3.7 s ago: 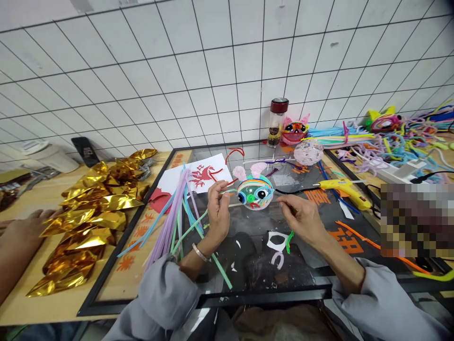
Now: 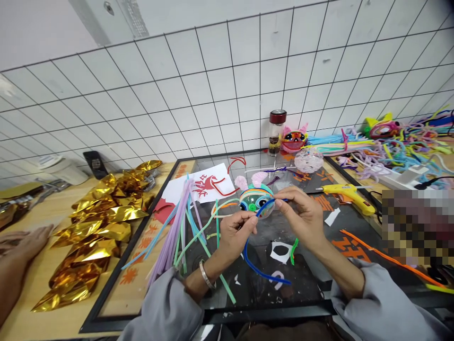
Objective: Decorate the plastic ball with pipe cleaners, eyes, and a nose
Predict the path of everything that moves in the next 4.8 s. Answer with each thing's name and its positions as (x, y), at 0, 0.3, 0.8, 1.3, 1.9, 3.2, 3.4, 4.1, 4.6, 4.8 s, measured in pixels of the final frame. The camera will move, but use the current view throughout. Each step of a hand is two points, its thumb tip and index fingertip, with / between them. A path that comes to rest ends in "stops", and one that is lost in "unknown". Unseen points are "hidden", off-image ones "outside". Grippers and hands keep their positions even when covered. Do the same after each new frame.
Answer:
dark blue pipe cleaner: (246, 252) (248, 251) (267, 244) (269, 234) (266, 228) (262, 223) (261, 221) (261, 223) (244, 211) (260, 213)
left hand: (256, 218)/(258, 221) (251, 212)/(254, 218) (258, 216)/(255, 217) (263, 220)/(257, 218) (261, 218)/(255, 219) (264, 217)/(259, 220) (260, 215)/(257, 217) (268, 233)/(265, 231) (248, 219)/(244, 227) (265, 223)/(253, 231)
right hand: (277, 201)/(273, 202) (277, 204)/(272, 206) (268, 216)/(270, 219) (263, 220)/(268, 222) (261, 222)/(267, 226) (268, 224)/(270, 232) (267, 224)/(271, 232) (266, 228)/(268, 236) (258, 260)/(254, 268) (263, 230)/(264, 234)

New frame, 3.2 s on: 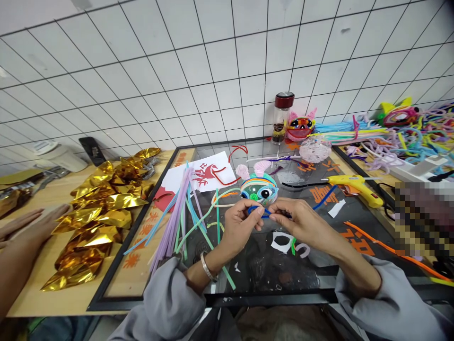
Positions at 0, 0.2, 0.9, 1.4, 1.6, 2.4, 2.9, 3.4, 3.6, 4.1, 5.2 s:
dark blue pipe cleaner: (264, 213) (263, 212) (264, 214) (245, 201) (262, 204) (271, 214) (272, 214) (272, 214) (267, 208) stops
left hand: (267, 208)/(261, 210) (262, 205)/(259, 208) (271, 224)/(267, 221) (250, 210)/(246, 217) (268, 214)/(255, 222) (277, 223)/(268, 231) (274, 216)/(265, 229) (275, 217)/(264, 229) (269, 212)/(260, 223) stops
right hand: (270, 215)/(272, 223) (270, 215)/(273, 223) (269, 220)/(270, 227) (260, 251)/(255, 258) (266, 221)/(266, 225) (269, 206)/(277, 215) (270, 205)/(276, 212) (269, 207)/(273, 215) (268, 216)/(267, 212) (264, 215)/(268, 215) (266, 212)/(266, 211)

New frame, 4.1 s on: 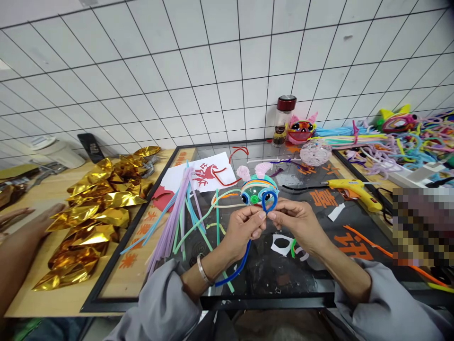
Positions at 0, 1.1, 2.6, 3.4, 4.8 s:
dark blue pipe cleaner: (265, 208) (266, 209) (251, 211) (262, 190) (241, 166)
left hand: (268, 212)/(261, 227) (268, 213)/(260, 224) (274, 224)/(270, 226) (268, 222)/(265, 227) (255, 200)/(254, 203)
right hand: (265, 217)/(269, 217) (268, 214)/(267, 213) (270, 221)/(266, 225) (279, 229)/(268, 228) (274, 191)/(268, 190)

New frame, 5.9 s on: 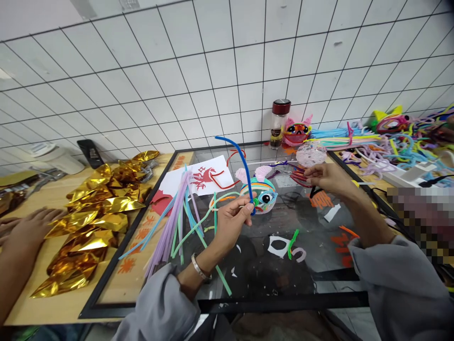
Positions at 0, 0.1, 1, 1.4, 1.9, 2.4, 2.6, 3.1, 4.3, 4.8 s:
dark blue pipe cleaner: (245, 166) (246, 167) (250, 165) (251, 165) (262, 164) (264, 165) (264, 167) (269, 178) (260, 205) (258, 204)
red-handled scissors: (300, 175) (302, 173) (295, 190) (283, 205) (280, 210) (282, 212) (282, 213) (284, 216) (285, 205) (283, 203)
left hand: (256, 204)/(253, 209) (256, 203)/(253, 208) (257, 200)/(255, 205) (257, 201)/(255, 205) (262, 207)/(260, 211) (261, 206)/(262, 210) (262, 208)/(263, 211) (262, 209)/(264, 212) (262, 211)/(262, 211) (260, 209)/(260, 209)
right hand: (305, 181)/(303, 179) (303, 180)/(303, 176) (289, 204)/(280, 183) (277, 222)/(272, 196) (270, 225)/(272, 205) (270, 219)/(277, 212) (271, 219)/(277, 215) (275, 216)/(276, 215) (293, 190)/(285, 184) (283, 196)/(272, 187)

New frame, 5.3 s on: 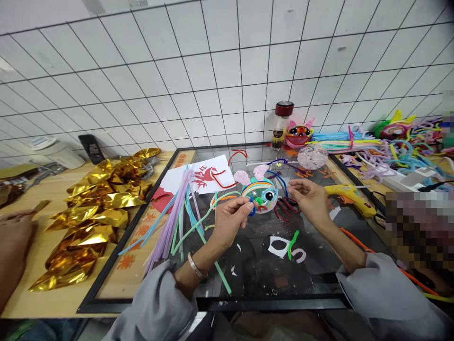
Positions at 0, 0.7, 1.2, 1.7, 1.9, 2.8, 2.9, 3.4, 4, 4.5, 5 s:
dark blue pipe cleaner: (252, 207) (255, 217) (257, 219) (261, 227) (262, 228) (260, 225) (259, 223) (260, 224) (260, 225) (259, 224) (260, 220)
left hand: (255, 202)/(252, 207) (259, 210)/(257, 216) (262, 211)/(260, 218) (267, 219)/(261, 226) (266, 219)/(260, 226) (264, 217)/(262, 225) (264, 215)/(261, 223) (264, 216)/(261, 225) (265, 216)/(262, 225) (264, 215)/(261, 223) (263, 214)/(260, 222)
right hand: (289, 189)/(288, 185) (277, 218)/(260, 216) (273, 212)/(261, 209) (267, 213)/(266, 223) (266, 212)/(266, 223) (266, 211)/(266, 220) (269, 208)/(268, 215) (266, 211)/(264, 215) (267, 213)/(266, 219) (266, 212)/(267, 219) (271, 206)/(270, 214)

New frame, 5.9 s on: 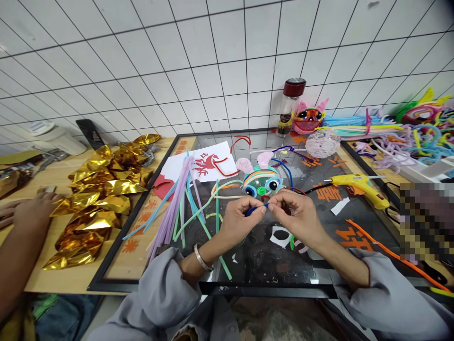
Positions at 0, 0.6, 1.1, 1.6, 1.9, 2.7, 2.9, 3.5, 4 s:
dark blue pipe cleaner: (255, 209) (263, 213) (265, 214) (266, 211) (265, 213) (267, 207) (267, 204) (266, 207) (265, 210)

